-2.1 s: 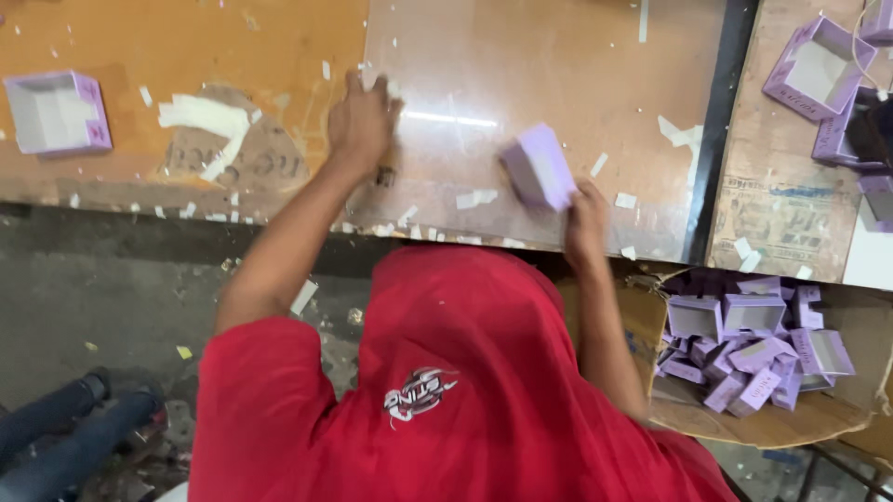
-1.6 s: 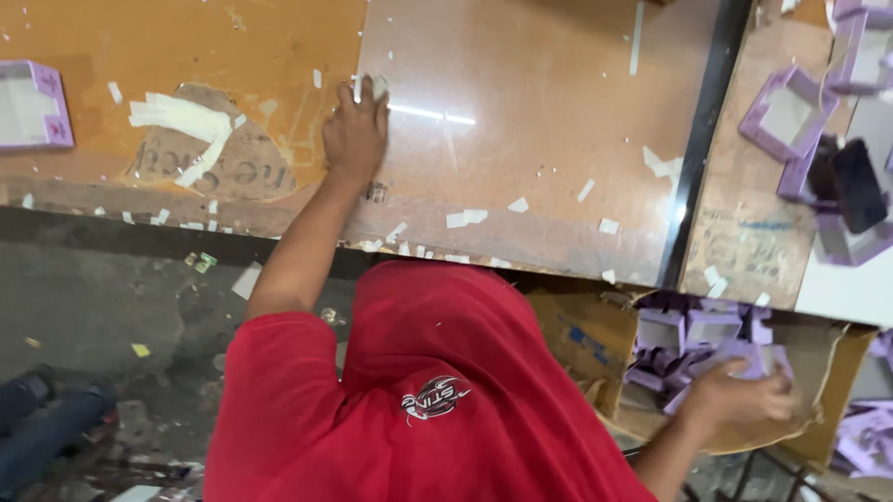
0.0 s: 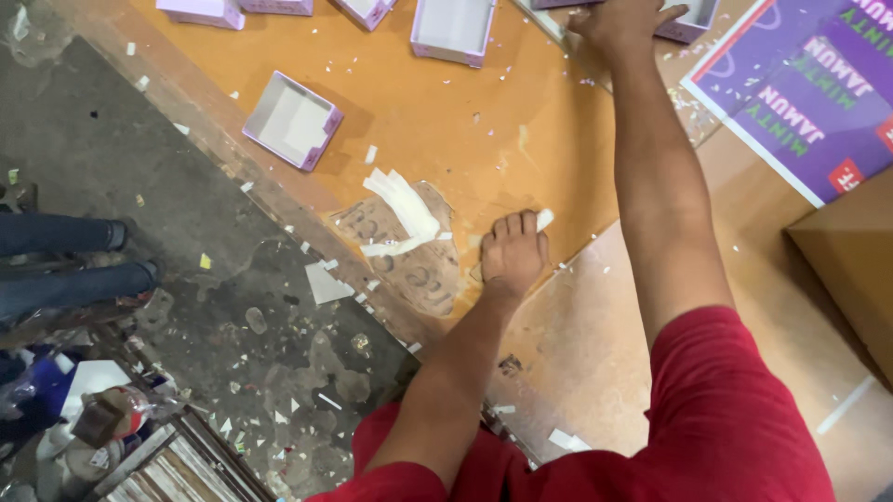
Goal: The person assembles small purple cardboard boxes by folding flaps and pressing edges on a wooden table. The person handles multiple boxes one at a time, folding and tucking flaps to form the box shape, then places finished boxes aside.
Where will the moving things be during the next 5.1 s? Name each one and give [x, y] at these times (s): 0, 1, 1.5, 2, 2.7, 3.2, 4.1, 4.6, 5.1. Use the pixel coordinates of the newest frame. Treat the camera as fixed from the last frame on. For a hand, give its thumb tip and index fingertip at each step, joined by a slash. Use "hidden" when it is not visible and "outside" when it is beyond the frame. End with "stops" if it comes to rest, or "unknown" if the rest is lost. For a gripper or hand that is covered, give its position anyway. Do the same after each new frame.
small purple cardboard box: [688, 18] [615, 478] outside outside outside outside outside outside outside
small purple cardboard box: [561, 3] [543, 345] [478, 308] [489, 383] stops
flat hand tool with taped tip: [541, 220] [526, 249] hidden hidden [600, 438] [614, 423] [642, 415] [636, 398] [605, 460]
left hand: [540, 231]/[527, 216] [516, 249]/[532, 247] [437, 284]/[419, 268] [528, 397]/[535, 367] [586, 440]/[596, 434] [591, 446]/[602, 421] [625, 413]/[649, 403] [610, 396]/[641, 387] [585, 455]/[614, 445]
right hand: [585, 16]/outside [591, 388]/[605, 360] [625, 459]/[649, 444] outside/[686, 495] [629, 492]/[675, 465] [635, 489]/[680, 459] [589, 463]/[603, 460] [588, 461]/[609, 465] [585, 451]/[610, 457]

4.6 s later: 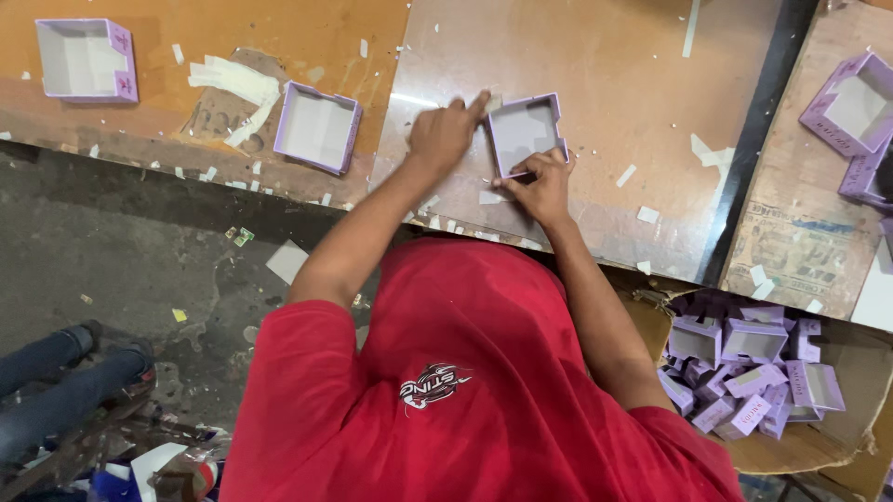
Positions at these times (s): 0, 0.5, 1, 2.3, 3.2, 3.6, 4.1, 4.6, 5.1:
small purple cardboard box: [526, 134] [525, 133] [542, 144] [567, 175] [793, 403] stops
small purple cardboard box: [317, 128] [317, 128] [317, 128] [317, 128] [536, 165] [536, 174] [558, 158] [552, 135] [545, 136]
flat hand tool with taped tip: [490, 105] [503, 170] [520, 117] [433, 82] [509, 225] [500, 212] [530, 213] [475, 162] [527, 114]
left hand: [471, 119]/[487, 94] [486, 177]/[501, 153] [507, 133]/[515, 101] [441, 102]/[426, 69] [501, 202]/[505, 188] [490, 197]/[496, 186] [517, 204]/[530, 189] [487, 170]/[477, 166] [499, 137]/[517, 112]
right hand: [496, 184]/[515, 176] [495, 183]/[518, 175] [551, 173]/[546, 168] [536, 216]/[541, 207] [564, 191]/[619, 139] [548, 151]/[562, 111] [582, 169]/[611, 116] [556, 134]/[553, 88] [553, 129]/[550, 87]

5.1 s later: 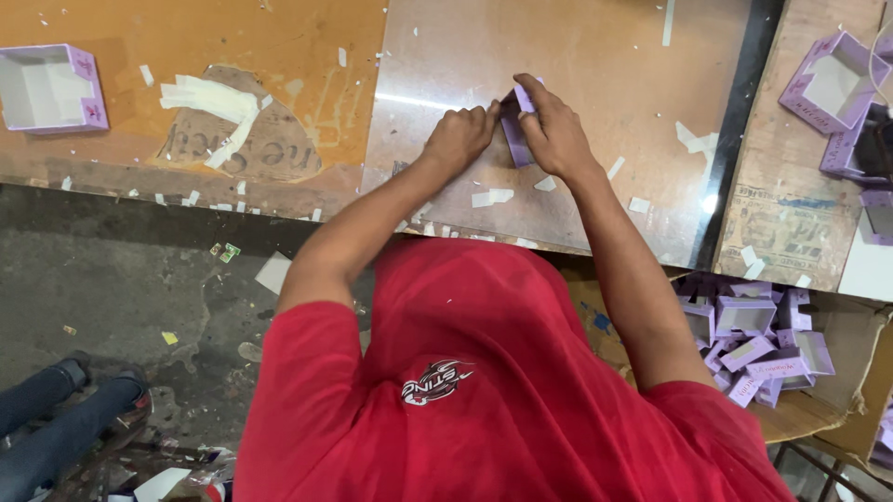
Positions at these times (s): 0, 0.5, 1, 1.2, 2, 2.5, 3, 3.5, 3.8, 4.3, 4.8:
small purple cardboard box: [518, 125] [527, 123] [534, 129] [539, 130] [541, 124] [517, 145] [504, 155] [498, 153] [505, 152] [504, 143] [525, 143]
flat hand tool with taped tip: [502, 105] [507, 109] [484, 151] [494, 104] [503, 144] [476, 83] [508, 107] [511, 158] [521, 172] [522, 175] [493, 83]
left hand: [476, 129]/[492, 102] [477, 135]/[493, 110] [455, 166]/[481, 143] [466, 122]/[487, 95] [483, 146]/[504, 135] [463, 97]/[469, 70] [496, 120]/[509, 89] [494, 164]/[512, 139] [503, 177]/[523, 151] [499, 179]/[519, 153] [492, 128]/[508, 80]
right hand: [526, 117]/[520, 75] [524, 119]/[526, 77] [564, 109]/[604, 65] [512, 168]/[530, 137] [490, 167]/[514, 166] [503, 178]/[505, 182] [509, 183]/[501, 179] [501, 190]/[497, 187] [502, 186]/[498, 186] [499, 183]/[496, 182] [518, 171]/[511, 167]

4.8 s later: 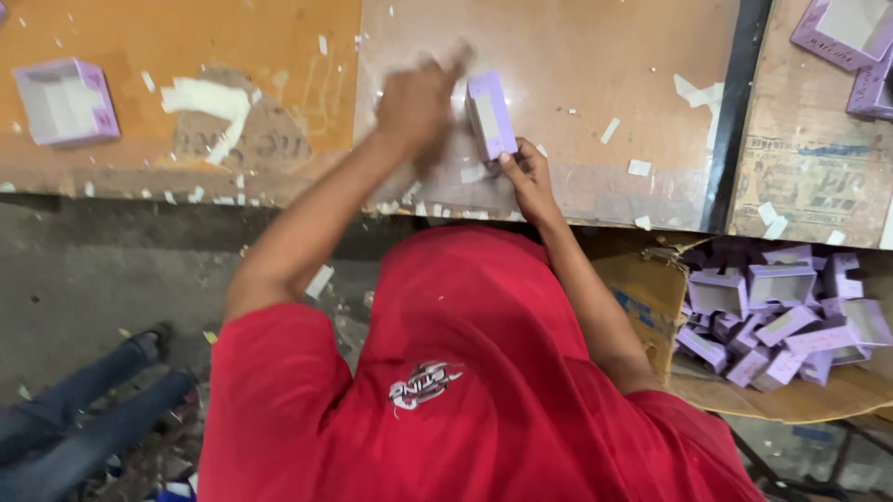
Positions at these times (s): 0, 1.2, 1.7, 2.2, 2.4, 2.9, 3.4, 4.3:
small purple cardboard box: [490, 117] [769, 302] stops
small purple cardboard box: hidden outside [534, 139] [493, 132] [498, 135] [493, 136] [494, 134] [481, 141]
flat hand tool with taped tip: [462, 59] outside [522, 188] [460, 150] [472, 140] [469, 162] [465, 154] [444, 153]
left hand: [466, 106]/[477, 54] outside [515, 191]/[531, 169] [434, 152]/[449, 126] [445, 151]/[465, 129] [451, 166]/[469, 151] [449, 159]/[468, 142] [417, 170]/[441, 150]
right hand: [502, 148]/[497, 145] [628, 286]/[648, 277] [534, 141]/[562, 81] [481, 120]/[490, 96] [495, 105]/[498, 97] [485, 109]/[493, 101] [479, 108]/[493, 99] [506, 146]/[525, 91]

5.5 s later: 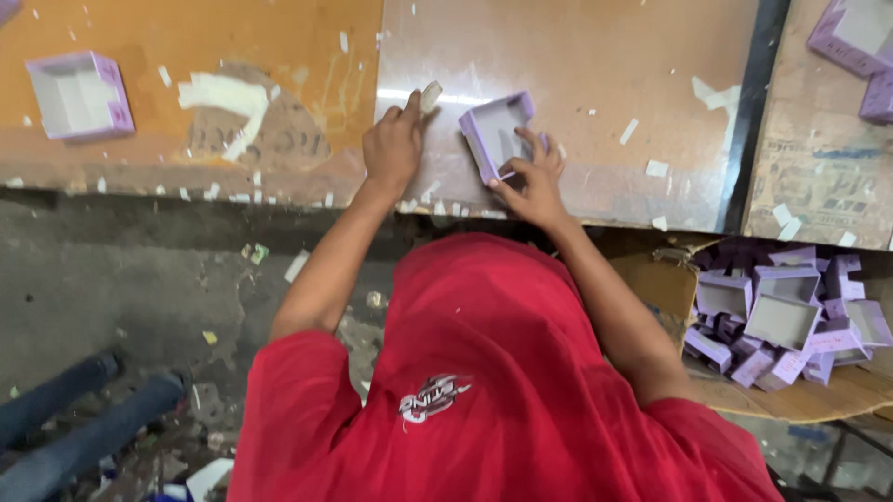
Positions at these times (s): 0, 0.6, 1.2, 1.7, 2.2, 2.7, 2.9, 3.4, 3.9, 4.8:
small purple cardboard box: [500, 137] [493, 122] [495, 121] [822, 311] hidden hidden hidden hidden hidden hidden
small purple cardboard box: hidden hidden hidden hidden hidden outside outside [464, 48] [457, 123] [473, 123]
flat hand tool with taped tip: [428, 98] [516, 127] [506, 106] [369, 60] [403, 55] [403, 55] [404, 66] [394, 46] [451, 110] [450, 172]
left hand: [421, 117]/[419, 89] [488, 150]/[506, 117] [487, 127]/[507, 91] [367, 72]/[359, 53] [391, 66]/[378, 48] [402, 71]/[378, 55] [392, 65]/[376, 57] [405, 68]/[375, 57] [427, 135]/[434, 110] [432, 183]/[444, 164]
right hand: [494, 185]/[505, 177] [514, 160]/[504, 153] [512, 154]/[502, 158] [858, 317]/[849, 326] [579, 191]/[590, 179] outside outside [502, 33]/[491, 6] [479, 135]/[462, 67] [494, 120]/[498, 61]

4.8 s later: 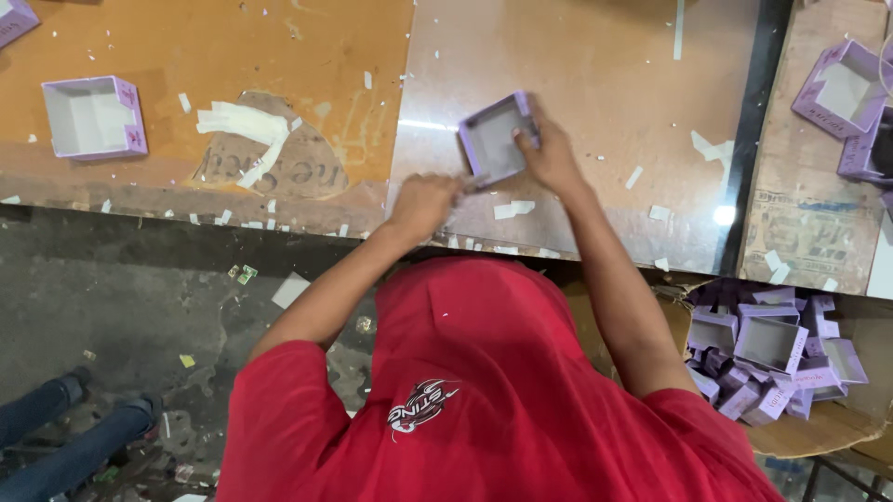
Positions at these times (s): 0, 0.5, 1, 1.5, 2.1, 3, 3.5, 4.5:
small purple cardboard box: [500, 138] [512, 138] [511, 142] [510, 142] [511, 141] [488, 143] [487, 139] [740, 283]
flat hand tool with taped tip: [469, 184] [490, 104] [479, 116] [480, 117] [489, 157] [506, 141] [505, 157] [379, 101]
left hand: [450, 193]/[463, 176] [470, 110]/[485, 93] [466, 133]/[473, 111] [459, 129]/[473, 108] [468, 163]/[477, 153] [482, 154]/[504, 122] [484, 175]/[502, 150] [378, 114]/[363, 94]
right hand: [518, 138]/[529, 84] [501, 170]/[524, 172] [493, 190]/[526, 177] [491, 187]/[524, 176] [489, 183]/[523, 171] [501, 172]/[497, 172] [494, 183]/[495, 186] [749, 308]/[766, 304]

